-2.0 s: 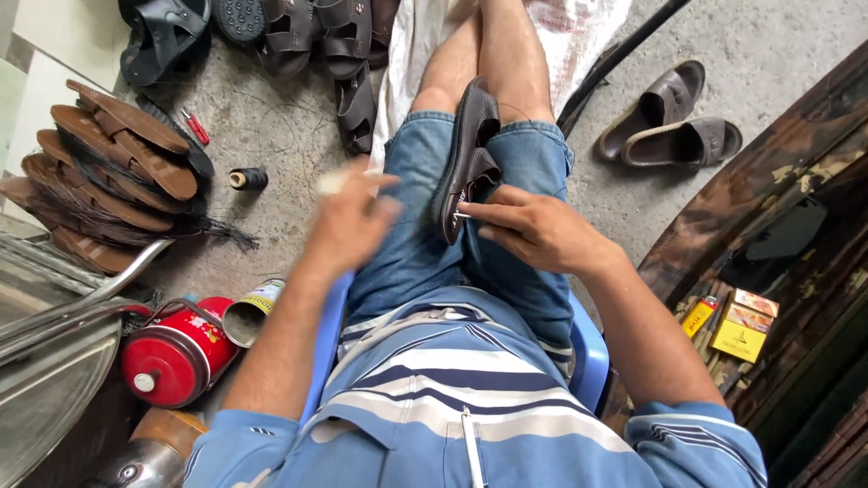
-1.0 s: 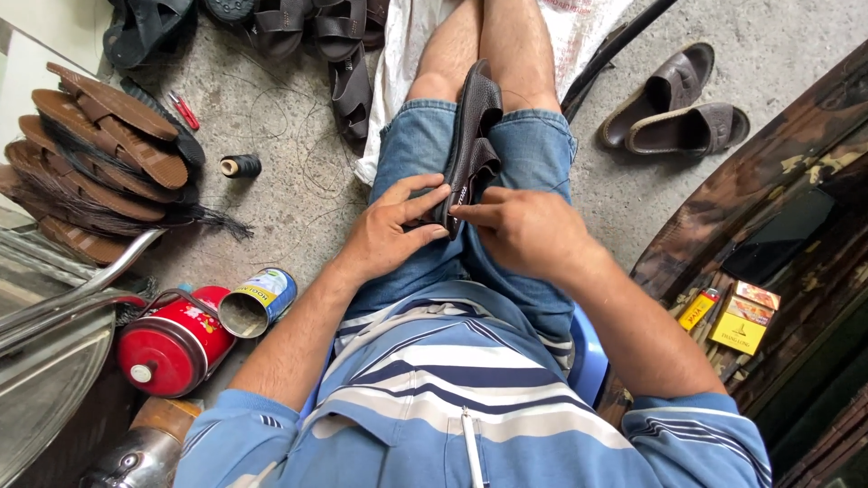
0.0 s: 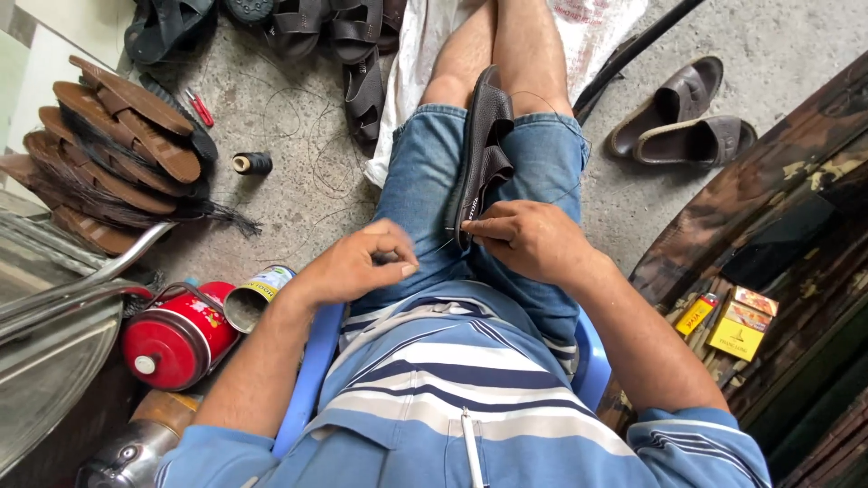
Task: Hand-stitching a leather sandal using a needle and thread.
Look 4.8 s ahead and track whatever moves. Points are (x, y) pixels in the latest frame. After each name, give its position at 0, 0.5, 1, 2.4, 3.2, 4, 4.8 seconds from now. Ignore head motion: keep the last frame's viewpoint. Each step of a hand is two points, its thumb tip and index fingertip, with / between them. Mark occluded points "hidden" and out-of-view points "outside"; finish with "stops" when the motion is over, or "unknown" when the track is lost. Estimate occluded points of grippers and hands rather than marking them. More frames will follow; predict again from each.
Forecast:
metal stitching awl needle: (458, 229) (458, 229) (500, 219) hidden (472, 212) hidden (471, 221)
thin black stitching thread: (437, 247) (449, 230) (488, 216) (526, 205) hidden hidden hidden
left hand: (411, 265)/(416, 261) (446, 248)/(450, 221) (472, 239)/(479, 219) (437, 249)/(447, 233) (446, 263)/(440, 208) (426, 218)/(429, 188) (463, 235)/(466, 184)
right hand: (477, 238)/(468, 230) (478, 241)/(463, 227) (530, 236)/(500, 209) (726, 148)/(739, 118) (464, 211)/(463, 203) (579, 205)/(549, 186) (497, 228)/(469, 215)

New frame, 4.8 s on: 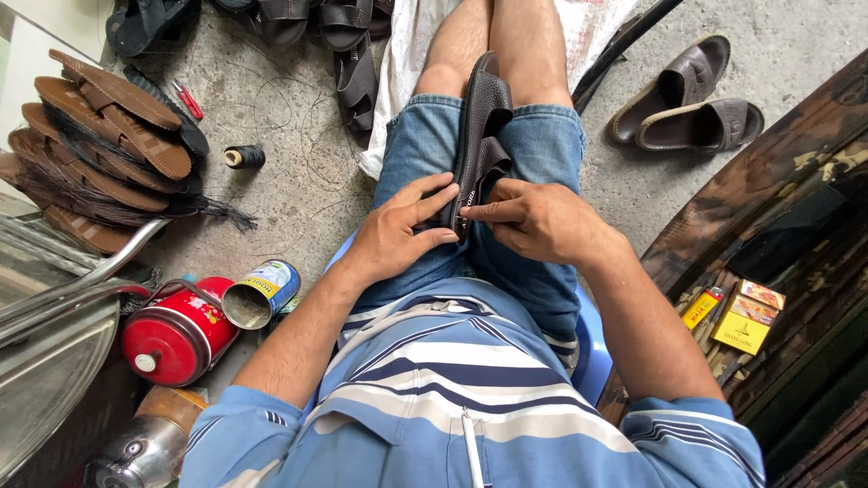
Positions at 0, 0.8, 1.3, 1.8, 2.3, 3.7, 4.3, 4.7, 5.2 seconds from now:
metal stitching awl needle: (467, 218) (464, 227) (457, 228) (484, 227) (490, 220) (470, 208) (476, 210) (474, 219) (468, 217)
thin black stitching thread: hidden hidden (446, 230) (463, 219) (482, 207) hidden hidden hidden hidden
left hand: (458, 233)/(460, 181) (438, 244)/(440, 214) (435, 237)/(438, 221) (433, 241)/(465, 216) (459, 227)/(466, 217) (415, 271)/(425, 272) (423, 226)/(435, 205) (363, 178)/(356, 160) (452, 231)/(459, 183)
right hand: (493, 226)/(464, 212) (482, 237)/(467, 227) (472, 236)/(454, 225) (517, 245)/(478, 221) (484, 238)/(475, 198) (467, 208)/(465, 200) (469, 211)/(469, 206) (498, 229)/(477, 213) (489, 225)/(464, 211)

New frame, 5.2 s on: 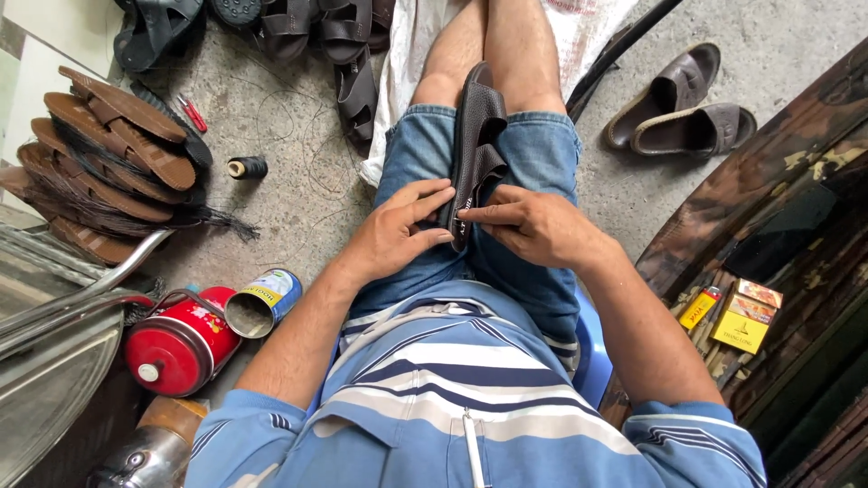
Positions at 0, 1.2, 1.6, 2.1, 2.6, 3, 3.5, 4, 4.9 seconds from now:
metal stitching awl needle: (465, 220) (463, 233) (454, 233) (469, 237) (509, 236) (467, 231) (473, 222) (480, 211) (477, 214)
thin black stitching thread: hidden hidden (442, 236) (463, 228) (484, 219) (455, 234) (514, 215) hidden hidden
left hand: (450, 233)/(456, 187) (422, 252)/(428, 241) (424, 236)/(433, 229) (430, 244)/(465, 220) (462, 231)/(467, 222) (452, 259)/(454, 251) (439, 255)/(443, 224) (416, 277)/(433, 282) (367, 180)/(357, 171)
right hand: (486, 228)/(461, 214) (485, 241)/(471, 233) (472, 242)/(458, 231) (500, 249)/(471, 230) (501, 252)/(487, 204) (464, 241)/(481, 239) (774, 145)/(756, 115) (472, 213)/(476, 206) (493, 230)/(478, 206)

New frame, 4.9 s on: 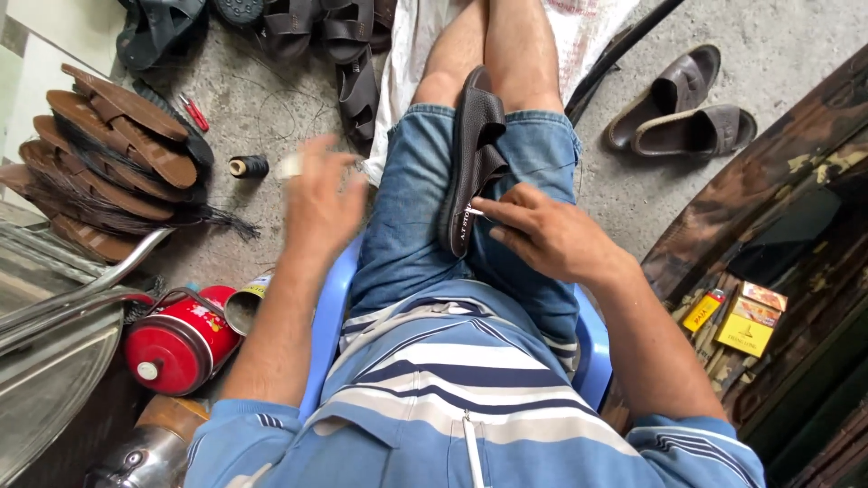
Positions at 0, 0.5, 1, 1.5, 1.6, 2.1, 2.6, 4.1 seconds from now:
metal stitching awl needle: (476, 211) (470, 216) (470, 221) (472, 224) (470, 223) (459, 225) (459, 225) (503, 230)
left hand: (367, 178)/(357, 169) (453, 240)/(459, 181) (454, 241)/(462, 185) (463, 240)/(469, 184) (464, 238)/(469, 183) (409, 257)/(414, 250) (439, 239)/(435, 218) (471, 225)/(475, 215)
right hand: (492, 228)/(477, 204) (488, 228)/(464, 211) (495, 232)/(467, 218) (495, 230)/(470, 220) (490, 229)/(471, 221) (481, 237)/(464, 227) (480, 238)/(466, 226) (519, 241)/(498, 203)

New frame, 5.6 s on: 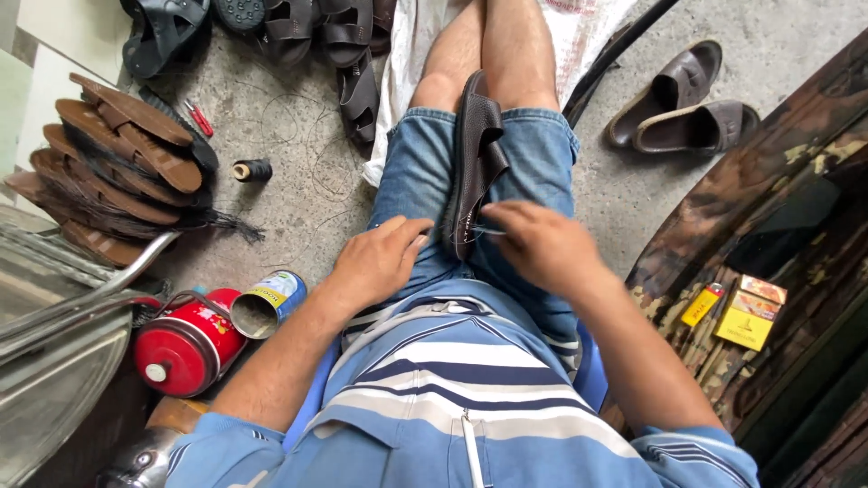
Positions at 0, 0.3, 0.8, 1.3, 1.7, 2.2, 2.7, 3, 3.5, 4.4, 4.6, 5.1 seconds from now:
metal stitching awl needle: (488, 230) (482, 207) (488, 206) (496, 283) (469, 216) (465, 217) (464, 218) (464, 216) (460, 228) (519, 229) (511, 223) (469, 242)
thin black stitching thread: hidden hidden hidden hidden hidden hidden hidden hidden (430, 242) (492, 225) (493, 222) (463, 244)
left hand: (422, 240)/(431, 225) (409, 251)/(422, 257) (431, 230)/(442, 204) (348, 171)/(350, 177) (453, 245)/(448, 215) (450, 242)/(445, 217) (453, 243)/(453, 220) (456, 246)/(457, 219) (407, 256)/(410, 255) (456, 241)/(475, 217) (478, 241)/(483, 218) (459, 265)/(462, 256)
right hand: (504, 235)/(494, 211) (471, 212)/(471, 203) (479, 208)/(471, 201) (496, 289)/(481, 266) (495, 231)/(471, 213) (494, 228)/(464, 212) (488, 228)/(459, 212) (480, 218)/(461, 210) (485, 239)/(468, 228) (553, 246)/(513, 211) (534, 244)/(500, 211) (470, 254)/(486, 251)

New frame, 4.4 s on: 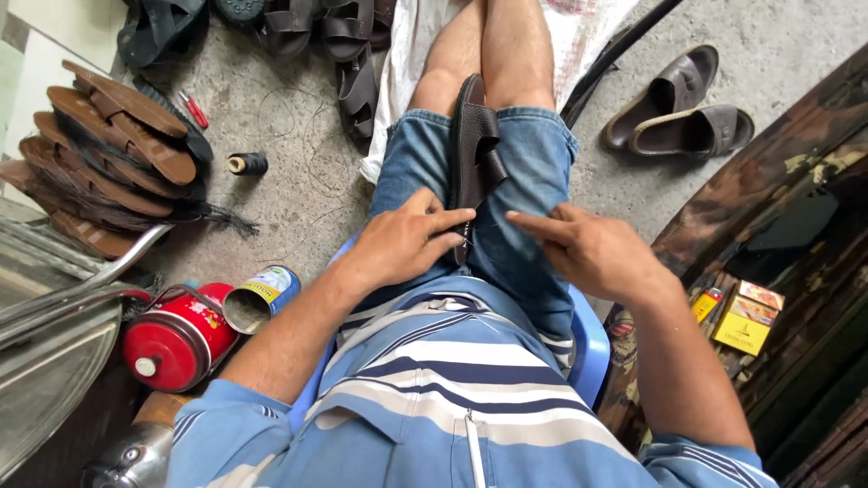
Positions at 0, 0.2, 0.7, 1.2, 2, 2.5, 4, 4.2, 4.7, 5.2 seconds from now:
metal stitching awl needle: (518, 228) (510, 222) (467, 240) (474, 232) (485, 217) (478, 219) (460, 218) (460, 223) (455, 220) (504, 212)
thin black stitching thread: (491, 224) (492, 220) (461, 241) (522, 216) hidden hidden hidden (429, 241) (444, 220) (486, 213)
left hand: (454, 239)/(474, 215) (476, 239)/(482, 216) (457, 263)/(460, 254) (432, 250)/(439, 217) (438, 238)/(446, 215) (386, 190)/(383, 180) (438, 243)/(443, 230) (403, 251)/(409, 246) (442, 235)/(440, 210) (468, 233)/(476, 211)
right hand: (552, 246)/(513, 209) (533, 244)/(499, 209) (467, 252)/(484, 250) (654, 173)/(632, 177) (471, 220)/(476, 214) (505, 228)/(481, 210) (482, 229)/(469, 221) (486, 235)/(465, 222) (475, 234)/(459, 218) (537, 230)/(498, 202)

